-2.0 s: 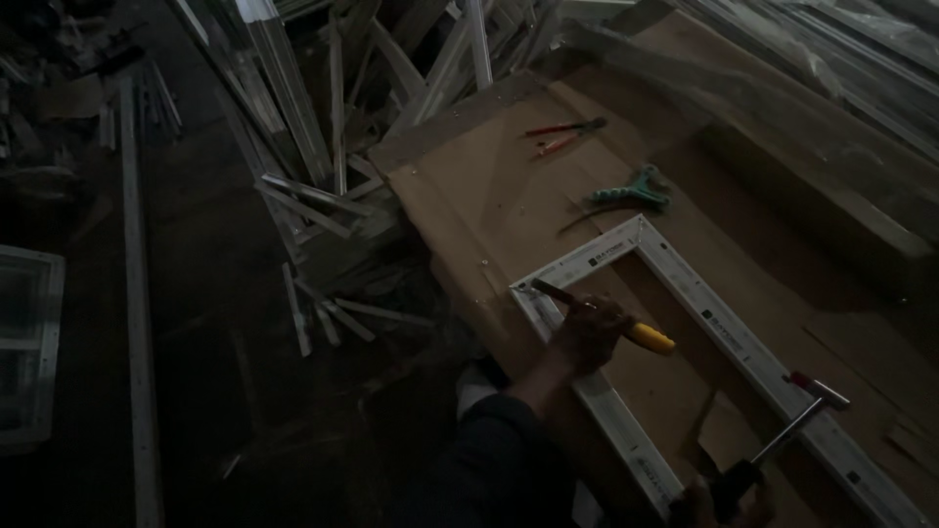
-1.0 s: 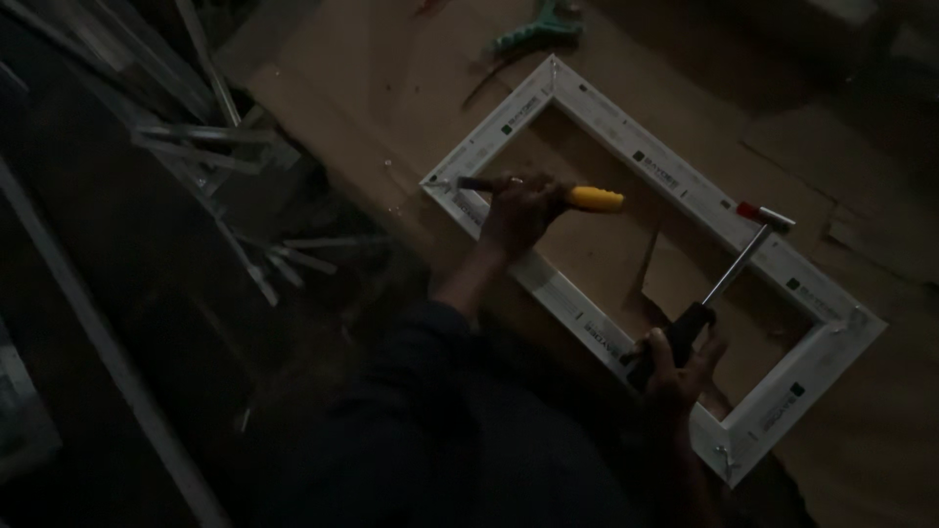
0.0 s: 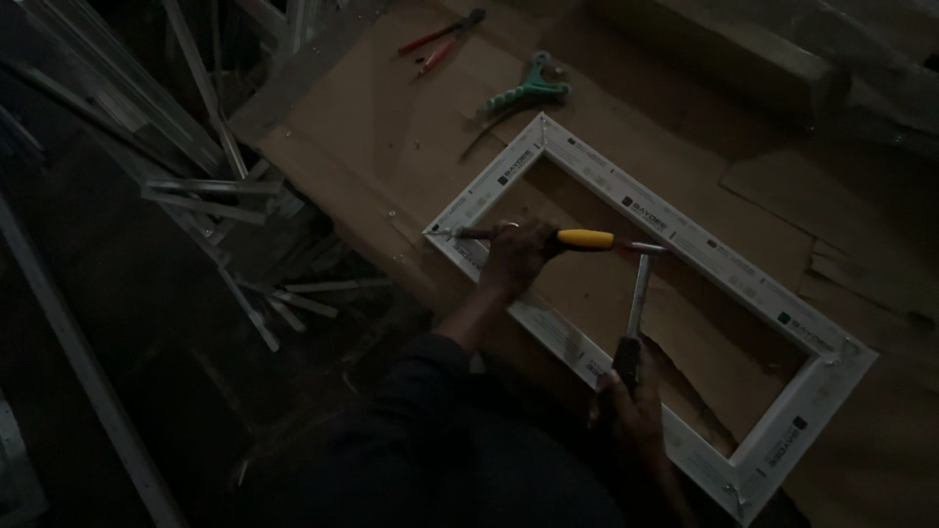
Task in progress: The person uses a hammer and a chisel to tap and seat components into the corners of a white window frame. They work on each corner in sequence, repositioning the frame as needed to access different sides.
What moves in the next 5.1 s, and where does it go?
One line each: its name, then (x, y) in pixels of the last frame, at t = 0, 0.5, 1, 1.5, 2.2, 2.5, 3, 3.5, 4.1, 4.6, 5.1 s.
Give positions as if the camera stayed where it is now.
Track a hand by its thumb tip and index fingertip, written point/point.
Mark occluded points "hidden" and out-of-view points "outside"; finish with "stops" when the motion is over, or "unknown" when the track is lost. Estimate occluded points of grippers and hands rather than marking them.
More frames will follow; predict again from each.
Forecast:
chisel with yellow and black handle: (534, 236) (529, 231) (524, 226) (519, 220) stops
red-tipped hammer with black grip: (632, 331) (627, 317) (618, 309) (624, 300) (624, 298) (616, 295) (613, 292) (618, 297) (605, 301) (616, 300) (626, 302)
left hand: (561, 246)/(556, 230) (553, 240)/(548, 224) (548, 234)/(539, 221) (542, 227)/(535, 215) (538, 224)/(531, 212) (541, 223)/(530, 211) (539, 223)/(532, 210) (543, 225)/(532, 212) stops
right hand: (611, 372)/(622, 346) (598, 356)/(612, 332) (594, 343)/(612, 314) (593, 332)/(597, 321) (593, 329)/(614, 303) (586, 331)/(603, 302) (586, 327)/(598, 302) (587, 330)/(594, 316) (582, 336)/(589, 323) (591, 336)/(614, 306) (596, 335)/(620, 306)

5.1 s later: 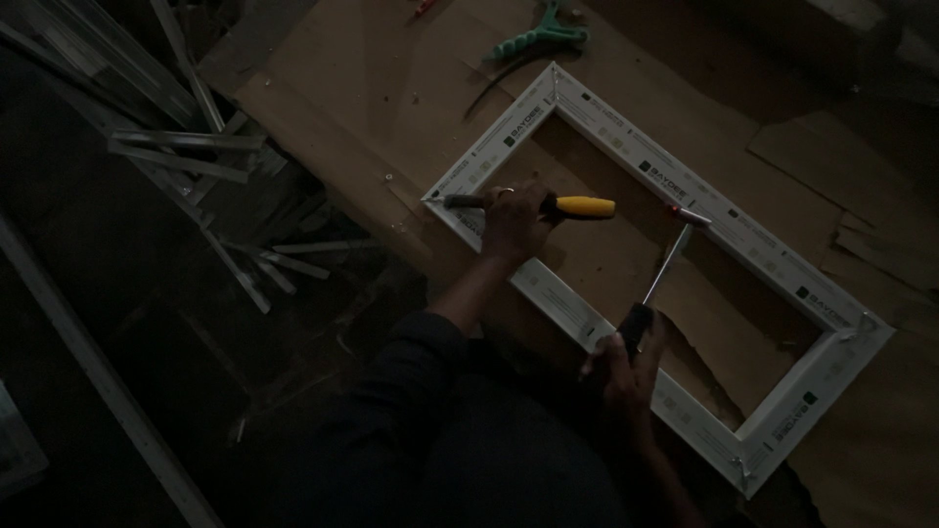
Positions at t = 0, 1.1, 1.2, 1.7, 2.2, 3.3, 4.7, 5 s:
red-tipped hammer with black grip: (646, 301) (640, 303) (625, 302) (635, 303) (631, 303) (647, 309) (622, 308) (647, 315)
left hand: (559, 215)/(549, 201) (546, 213)/(546, 204) (545, 214)/(544, 206) (551, 208)/(550, 200) (547, 213)/(547, 204) (544, 213)/(544, 207) stops
right hand: (612, 335)/(637, 303) (610, 347)/(622, 325) (603, 347)/(604, 346) (607, 334)/(628, 308) (614, 349)/(631, 323) (618, 347)/(636, 320) (606, 359)/(621, 328) (612, 355)/(629, 328)

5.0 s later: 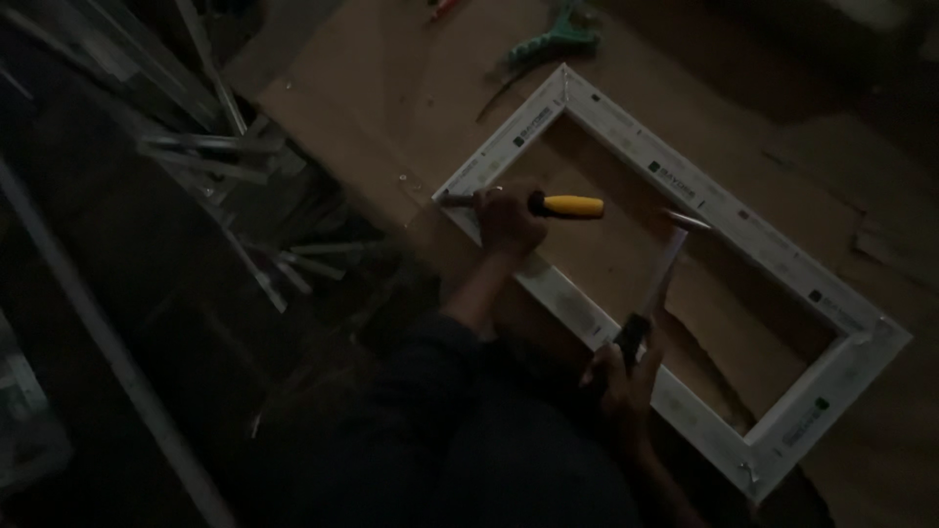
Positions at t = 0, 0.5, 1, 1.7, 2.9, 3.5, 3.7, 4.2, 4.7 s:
chisel with yellow and black handle: (522, 204) (520, 203) (518, 200) (398, 214) (507, 203) (505, 207) (501, 207) (436, 173) (353, 184)
red-tipped hammer with black grip: (646, 308) (615, 296) (629, 296) (673, 296) (690, 304) (616, 302) (671, 305) (634, 287) (646, 277)
left hand: (538, 203)/(539, 200) (533, 204)/(535, 198) (532, 195)/(536, 184) (419, 191)/(402, 171) (547, 213)/(539, 187) (539, 216)/(532, 193) (536, 209)/(530, 186) (456, 182)/(440, 152) (381, 190)/(366, 168)
right hand: (609, 348)/(628, 322) (604, 338)/(599, 332) (607, 336)/(621, 311) (642, 333)/(644, 323) (649, 336)/(681, 312) (591, 348)/(617, 322) (616, 326)/(646, 323) (578, 319)/(626, 286) (603, 311)/(646, 278)

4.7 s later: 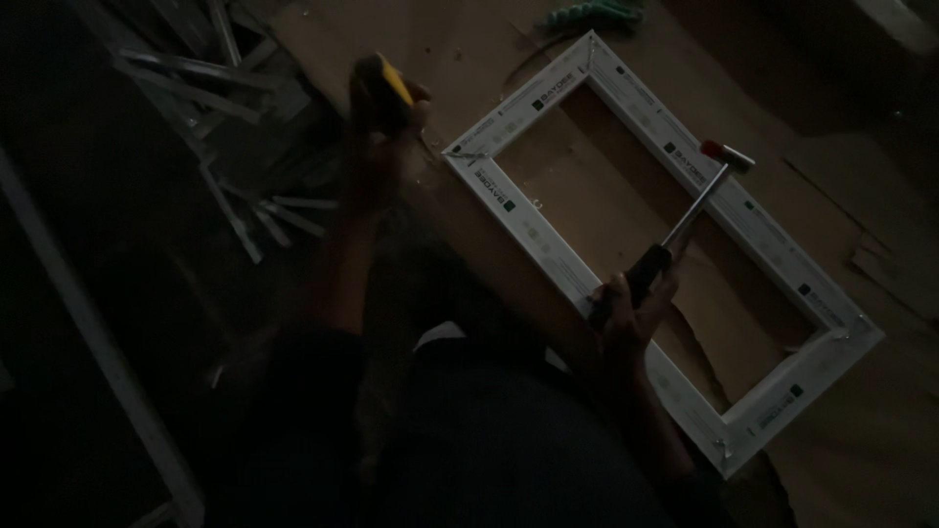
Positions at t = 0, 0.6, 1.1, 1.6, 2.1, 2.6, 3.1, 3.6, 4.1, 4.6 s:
chisel with yellow and black handle: (393, 103) (416, 109) (416, 115) (435, 110) (435, 111) (448, 119) (453, 120) (457, 114) (452, 116) (447, 117)
red-tipped hammer with black grip: (663, 246) (679, 254) (681, 254) (599, 209) (533, 226) (529, 225) (699, 216) (721, 212) (612, 210) (520, 205)
left hand: (422, 114)/(408, 88) (437, 111)/(425, 84) (435, 122)/(421, 97) (453, 119)/(445, 92) (455, 118)/(444, 98) (469, 131)/(461, 104) (466, 134)/(458, 105) (472, 132)/(460, 106) (466, 131)/(452, 95) (457, 123)/(458, 80)
right hand: (617, 274)/(660, 248) (624, 282)/(669, 264) (629, 284)/(678, 260) (584, 275)/(617, 217) (546, 302)/(556, 235) (543, 322)/(554, 242) (603, 286)/(627, 236) (599, 284)/(638, 194) (573, 287)/(603, 200) (540, 288)/(550, 192)

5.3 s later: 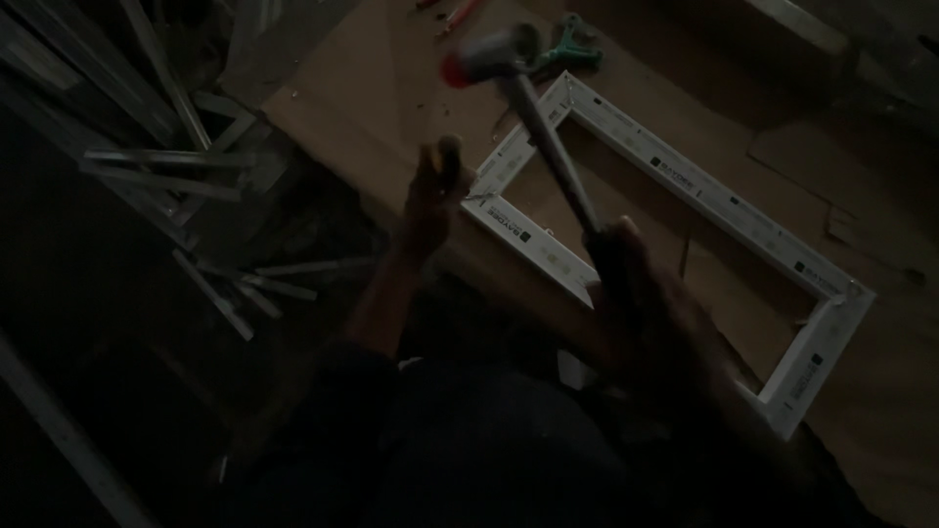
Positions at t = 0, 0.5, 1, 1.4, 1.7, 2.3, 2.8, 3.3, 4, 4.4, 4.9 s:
chisel with yellow and black handle: (448, 166) (372, 216) (412, 285) (444, 206) (425, 179) (437, 218) (434, 210) (429, 215) (494, 210) (575, 241) (575, 224)
red-tipped hammer with black grip: (587, 223) (661, 250) (671, 254) (653, 251) (629, 251) (687, 274) (722, 265) (735, 272) stops
left hand: (465, 177)/(456, 141) (390, 201)/(388, 190) (430, 284)/(416, 267) (458, 212)/(436, 199) (464, 190)/(428, 177) (478, 229)/(436, 217) (489, 222)/(463, 188) (475, 236)/(443, 220) (527, 221)/(524, 180) (592, 242)/(631, 221) (586, 227)/(625, 199)
right hand: (591, 309)/(612, 239) (626, 291)/(654, 269) (634, 292)/(671, 258) (616, 296)/(652, 261) (612, 301)/(640, 262) (665, 319)/(697, 287) (688, 296)/(725, 275) (700, 316)/(724, 289) (700, 318)/(725, 289) stops

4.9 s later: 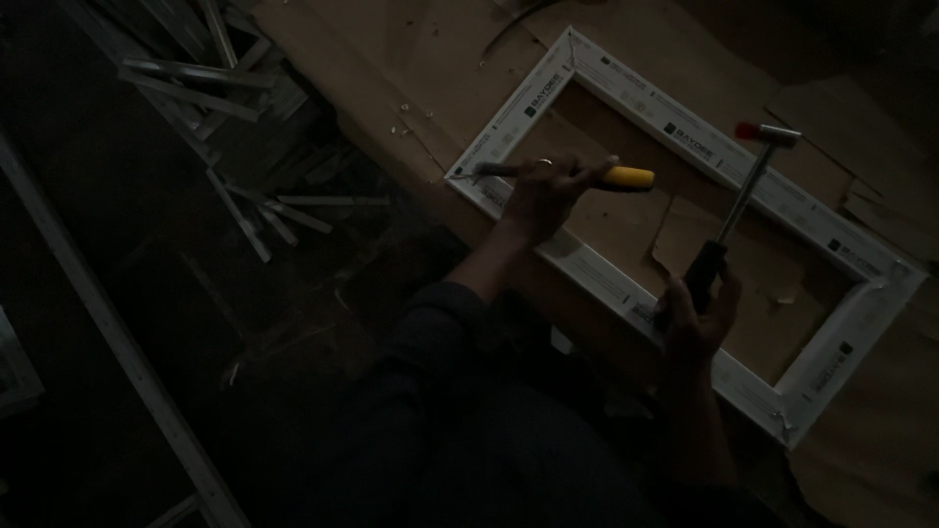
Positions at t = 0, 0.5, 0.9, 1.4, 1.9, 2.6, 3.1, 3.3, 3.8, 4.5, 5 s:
chisel with yellow and black handle: (565, 175) (565, 172) (552, 170) (568, 174) (564, 169) (561, 168) (558, 167) (554, 168) (552, 170) stops
red-tipped hammer with black grip: (722, 239) (729, 243) (744, 249) (723, 238) (719, 253) (681, 265) (725, 258) (691, 255) (681, 254) (671, 256) (657, 256)
left hand: (576, 179)/(616, 153) (582, 179)/(591, 157) (576, 167)/(575, 158) (579, 180)/(598, 157) (586, 176)/(576, 157) (584, 176)/(577, 150) (581, 174)/(574, 149) (580, 176)/(573, 154) (575, 177)/(568, 164) stops
right hand: (675, 279)/(713, 255) (682, 286)/(718, 263) (707, 290)/(726, 268) (687, 283)/(714, 259) (687, 301)/(706, 271) (669, 307)/(668, 309) (682, 301)/(676, 300) (673, 306)/(664, 309) (663, 296)/(649, 307) (650, 307)/(646, 304) (638, 307)/(631, 314)

